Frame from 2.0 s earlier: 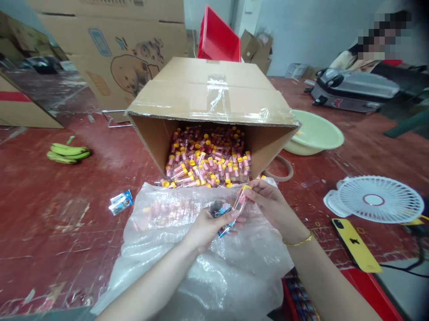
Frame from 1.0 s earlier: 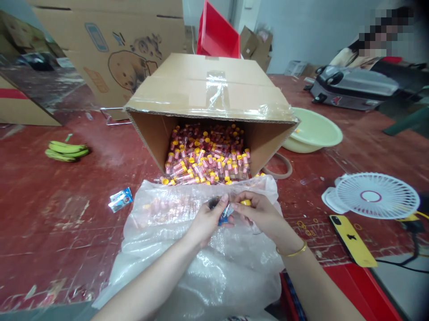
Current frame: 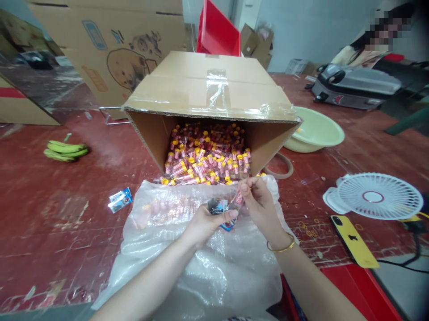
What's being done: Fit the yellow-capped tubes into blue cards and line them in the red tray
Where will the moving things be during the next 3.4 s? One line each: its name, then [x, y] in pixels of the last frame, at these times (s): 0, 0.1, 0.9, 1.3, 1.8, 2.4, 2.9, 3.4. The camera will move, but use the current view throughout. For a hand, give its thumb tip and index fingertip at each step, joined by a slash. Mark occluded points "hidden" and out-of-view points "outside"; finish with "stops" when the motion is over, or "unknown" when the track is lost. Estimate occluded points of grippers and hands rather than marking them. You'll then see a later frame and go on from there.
stack of blue printed cards: [220, 210] [217, 209] [221, 209] [226, 206] [229, 208] [215, 211] stops
yellow-capped tube: [238, 199] [231, 206] [303, 223] hidden hidden hidden hidden hidden
yellow-capped tube: hidden hidden hidden hidden hidden hidden [247, 179] [239, 193]
left hand: [238, 210]/[236, 209] [237, 203]/[236, 203] [236, 204]/[236, 203] [241, 206]/[237, 204] [245, 211]/[236, 209] [228, 207]/[227, 209] [230, 212]/[225, 211] [233, 214]/[229, 214]
right hand: [244, 186]/[247, 192] [235, 203]/[239, 199] [286, 233]/[314, 218] unknown

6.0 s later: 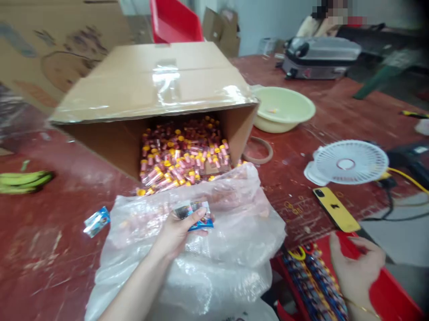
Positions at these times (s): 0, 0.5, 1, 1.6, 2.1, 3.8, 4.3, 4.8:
stack of blue printed cards: [194, 215] [175, 222] [177, 218] [174, 219] [173, 214] [170, 227] stops
yellow-capped tube: hidden hidden [186, 178] [178, 210] [194, 208] hidden hidden hidden
yellow-capped tube: hidden hidden hidden hidden hidden [165, 181] [182, 190] [180, 199]
left hand: [207, 208]/[205, 208] [185, 217]/[191, 215] [191, 217]/[191, 216] [183, 203]/[194, 203] [188, 208]/[195, 203] [176, 220]/[186, 214] [182, 219]/[187, 217] [185, 221]/[184, 214]

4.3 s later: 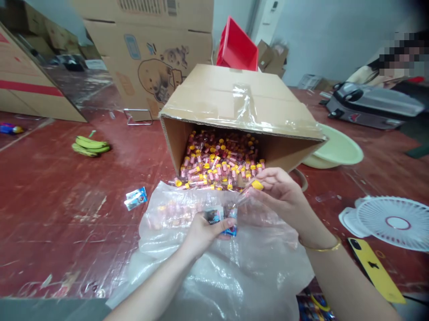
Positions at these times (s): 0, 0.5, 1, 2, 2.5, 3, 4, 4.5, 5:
stack of blue printed cards: [221, 219] [222, 220] [223, 219] [226, 218] [225, 219] [232, 215] [228, 216] [246, 219] [230, 215]
yellow-capped tube: [249, 193] [250, 201] [258, 198] [250, 204] [249, 206] [248, 218] [377, 249] outside hidden
left hand: [236, 220]/[233, 219] [238, 222]/[233, 215] [240, 222]/[233, 216] [240, 220]/[235, 213] [243, 219]/[239, 215] [253, 210]/[254, 210] [246, 214]/[241, 209] [266, 222]/[248, 215] [247, 215]/[242, 214]
right hand: [255, 193]/[256, 179] [256, 199]/[257, 195] [260, 195]/[266, 192] [254, 202]/[257, 201] [252, 197]/[258, 195] [237, 236]/[252, 209] [344, 254]/[388, 252] outside unknown

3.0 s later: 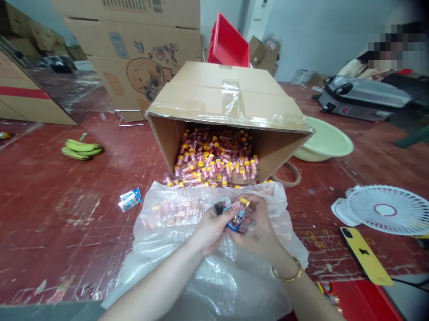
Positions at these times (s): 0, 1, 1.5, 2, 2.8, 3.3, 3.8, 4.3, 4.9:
stack of blue printed cards: [223, 210] [220, 212] [237, 214] [222, 211] [217, 208] [216, 210] [219, 206] [222, 207] [224, 214]
yellow-capped tube: [239, 213] [363, 236] [344, 312] hidden hidden hidden hidden hidden hidden
yellow-capped tube: hidden hidden hidden hidden [240, 174] [238, 189] [231, 210] [239, 213] [348, 237]
left hand: [242, 205]/[245, 205] [237, 209]/[233, 204] [256, 216]/[240, 210] [238, 210]/[235, 210] [230, 202]/[231, 206] [236, 212]/[229, 216] [240, 203]/[239, 203] [243, 209]/[240, 202] [240, 213]/[234, 207]
right hand: [229, 231]/[243, 204] [333, 243]/[373, 238] [334, 308]/[353, 318] unknown

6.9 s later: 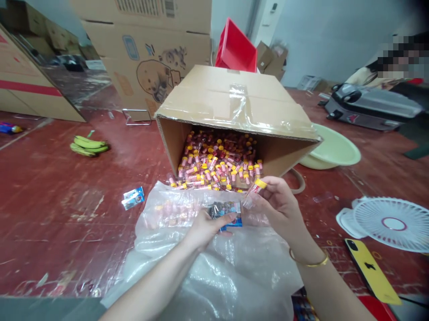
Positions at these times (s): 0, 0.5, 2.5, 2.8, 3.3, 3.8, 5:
stack of blue printed cards: [225, 214] [224, 217] [237, 214] [239, 215] [230, 215] [217, 211] [226, 220]
yellow-capped tube: [253, 193] [243, 198] outside outside hidden hidden hidden
left hand: [238, 214]/[235, 211] [241, 225]/[232, 225] [257, 216]/[244, 211] [260, 219]/[243, 211] [243, 208]/[240, 210] [231, 207]/[230, 209] [241, 206]/[244, 211]
right hand: [255, 196]/[259, 185] [246, 199]/[246, 185] outside outside [341, 266]/[353, 262] [219, 180]/[224, 178] [242, 213]/[242, 203]

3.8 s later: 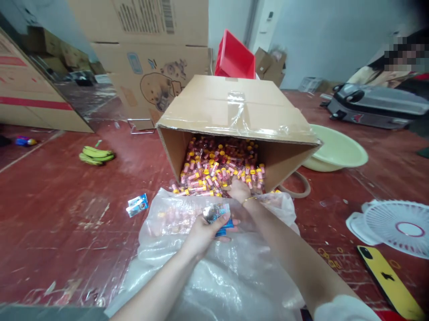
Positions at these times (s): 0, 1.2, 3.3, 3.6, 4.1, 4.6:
stack of blue printed cards: [219, 218] [228, 226] [241, 226] [227, 225] [221, 222] [224, 224]
yellow-capped tube: hidden hidden hidden hidden [237, 184] [248, 201]
left hand: [232, 213]/[232, 215] [242, 212]/[246, 218] [258, 229]/[248, 223] [240, 222]/[237, 223] [236, 224]/[233, 220] [244, 235]/[234, 231]
right hand: [221, 186]/[226, 183] [244, 219]/[243, 209] outside [256, 202]/[260, 199] [238, 187]/[236, 179] [250, 210]/[255, 195]

